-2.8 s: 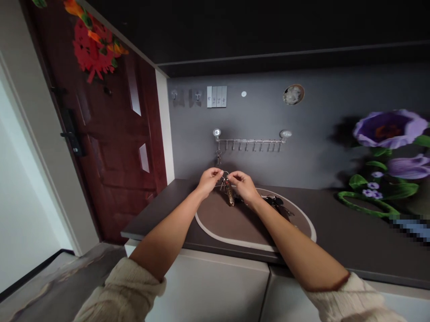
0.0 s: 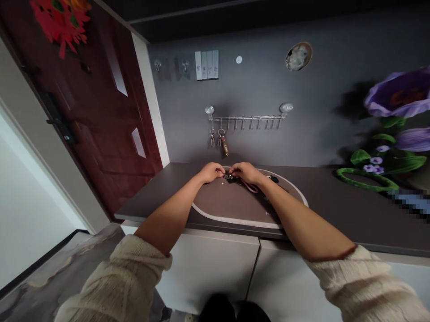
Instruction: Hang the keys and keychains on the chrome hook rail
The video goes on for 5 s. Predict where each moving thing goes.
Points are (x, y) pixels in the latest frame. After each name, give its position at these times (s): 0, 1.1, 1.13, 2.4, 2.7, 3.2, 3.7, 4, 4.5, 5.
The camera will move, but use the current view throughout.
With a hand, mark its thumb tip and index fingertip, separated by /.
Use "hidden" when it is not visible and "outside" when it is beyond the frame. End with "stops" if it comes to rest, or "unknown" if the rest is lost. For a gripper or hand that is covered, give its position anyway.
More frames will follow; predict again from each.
small silver keys: (227, 175) (227, 166) (227, 166) (232, 135) (230, 134) stops
left hand: (223, 175)/(226, 174) (228, 164)/(227, 165) (227, 163)/(227, 164) (226, 157)/(226, 158) (225, 156)/(225, 159) (223, 156)/(224, 159) (224, 162)/(225, 161) (230, 176)/(234, 172) (231, 177)/(231, 177) (229, 167)/(229, 168)
right hand: (234, 175)/(229, 174) (230, 162)/(229, 162) (230, 162)/(229, 162) (236, 130)/(234, 132) (233, 128)/(230, 130) (233, 132)/(231, 134) (235, 151)/(235, 152) (236, 173)/(236, 174) (237, 176)/(236, 176) (235, 172)/(235, 173)

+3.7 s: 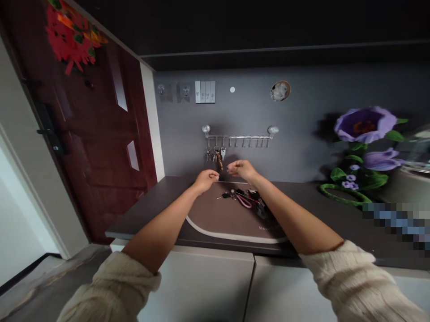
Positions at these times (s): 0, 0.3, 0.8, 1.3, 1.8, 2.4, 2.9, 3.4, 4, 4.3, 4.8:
black-headed key bunch: (226, 195) (226, 195) (227, 192) (225, 187) (224, 182) (229, 176) (231, 154) stops
left hand: (219, 177)/(220, 176) (225, 190)/(228, 187) (225, 192)/(226, 192) (224, 182)/(223, 183) (223, 176)/(224, 178) (224, 174)/(224, 175) (223, 175)/(223, 178) (222, 174)/(222, 178) (222, 175)/(222, 178) (223, 177)/(222, 179) (228, 188)/(229, 186)
right hand: (229, 167)/(229, 167) (230, 187)/(230, 189) (231, 191)/(230, 191) (229, 187)/(229, 188) (227, 179)/(227, 181) (231, 172)/(233, 175) (234, 149)/(233, 151) (233, 146)/(232, 148) (235, 150)/(234, 151) (237, 155)/(237, 157) (237, 187)/(237, 188)

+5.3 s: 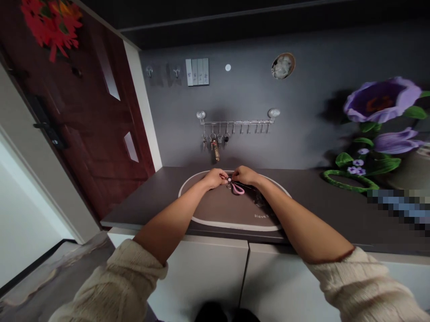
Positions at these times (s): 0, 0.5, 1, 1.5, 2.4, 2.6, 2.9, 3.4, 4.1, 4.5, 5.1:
pink loop keychain: (236, 188) (232, 187) (229, 181) (227, 176) (229, 166) (233, 158) (234, 147) stops
left hand: (228, 183)/(230, 179) (228, 175)/(227, 176) (229, 167)/(228, 168) (228, 162)/(227, 162) (225, 159)/(225, 160) (225, 161)/(225, 162) (225, 161)/(225, 163) (226, 162)/(226, 163) (225, 162)/(225, 163) (225, 166)/(225, 167) (226, 175)/(228, 174)
right hand: (233, 179)/(233, 181) (232, 174)/(232, 175) (232, 163)/(233, 165) (232, 159)/(231, 160) (237, 153)/(237, 157) (240, 146)/(240, 149) (241, 136)/(239, 137) (238, 135)/(236, 136) (238, 139)/(237, 140) (241, 146)/(240, 147) (236, 175)/(235, 175)

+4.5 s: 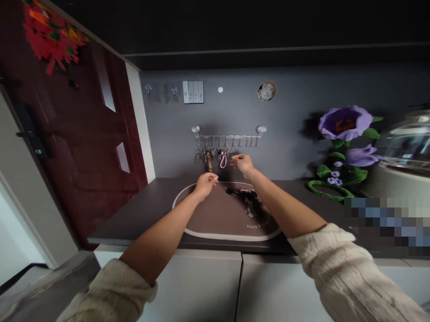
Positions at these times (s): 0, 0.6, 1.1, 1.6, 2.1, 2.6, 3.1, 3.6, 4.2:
small black-headed key: (230, 191) (230, 191) (227, 190) (227, 189) (227, 184) (229, 179) (230, 174) (236, 167) (236, 151)
left hand: (218, 178)/(218, 179) (219, 186)/(221, 186) (220, 188)/(222, 187) (224, 188)/(224, 188) (225, 181)/(226, 183) (227, 174)/(227, 175) (227, 171)/(228, 172) (225, 171)/(226, 172) (228, 174)/(229, 176)
right hand: (233, 158)/(231, 159) (229, 186)/(228, 186) (228, 188)/(228, 189) (228, 188)/(228, 189) (229, 178)/(230, 181) (231, 173)/(231, 175) (231, 171)/(232, 173) (237, 163)/(238, 165) (239, 146)/(237, 147)

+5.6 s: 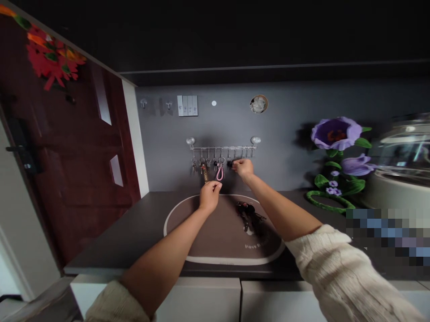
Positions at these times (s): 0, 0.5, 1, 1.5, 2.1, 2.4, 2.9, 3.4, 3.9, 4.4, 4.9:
keys with brown leather strap: (252, 213) (252, 213) (252, 213) (249, 218) (245, 210) (245, 208) (242, 203) (240, 200) (238, 199) (239, 196) (241, 191)
left hand: (220, 184)/(222, 186) (224, 182)/(226, 182) (230, 201)/(230, 201) (232, 202)/(232, 203) (233, 195)/(233, 196) (235, 193)/(233, 195) (235, 189)/(234, 190) (233, 184)/(234, 186) (235, 184)/(235, 185) (235, 181)/(235, 182) (235, 181)/(235, 179)
right hand: (235, 163)/(232, 164) (240, 175)/(239, 176) (239, 202)/(240, 204) (238, 205)/(240, 207) (238, 196)/(238, 197) (240, 192)/(240, 192) (241, 189)/(242, 189) (241, 189)/(240, 187) (241, 187)/(238, 184) (243, 185)/(241, 185) (243, 179)/(242, 181)

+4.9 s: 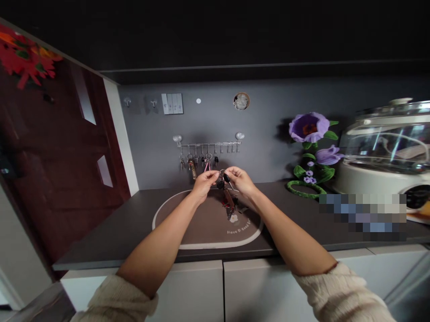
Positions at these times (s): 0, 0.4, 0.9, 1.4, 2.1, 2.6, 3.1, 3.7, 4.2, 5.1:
keys with brown leather strap: (224, 183) (225, 180) (227, 176) (231, 170) (231, 163) (231, 162) (230, 164) stops
left hand: (219, 174)/(220, 173) (217, 174)/(219, 173) (217, 176)/(217, 175) (218, 177)/(218, 176) (219, 179)/(220, 179) (219, 178)/(220, 178) (219, 178)/(219, 178) (219, 178)/(219, 178) (220, 185)/(220, 185) (223, 199)/(223, 199)
right hand: (226, 172)/(226, 174) (228, 168)/(227, 170) (229, 163)/(231, 164) (233, 158)/(234, 160) (233, 154)/(231, 154) (232, 153)/(231, 154) (233, 155)/(231, 156) (236, 159)/(234, 159) (227, 181)/(227, 181) (227, 198)/(226, 197)

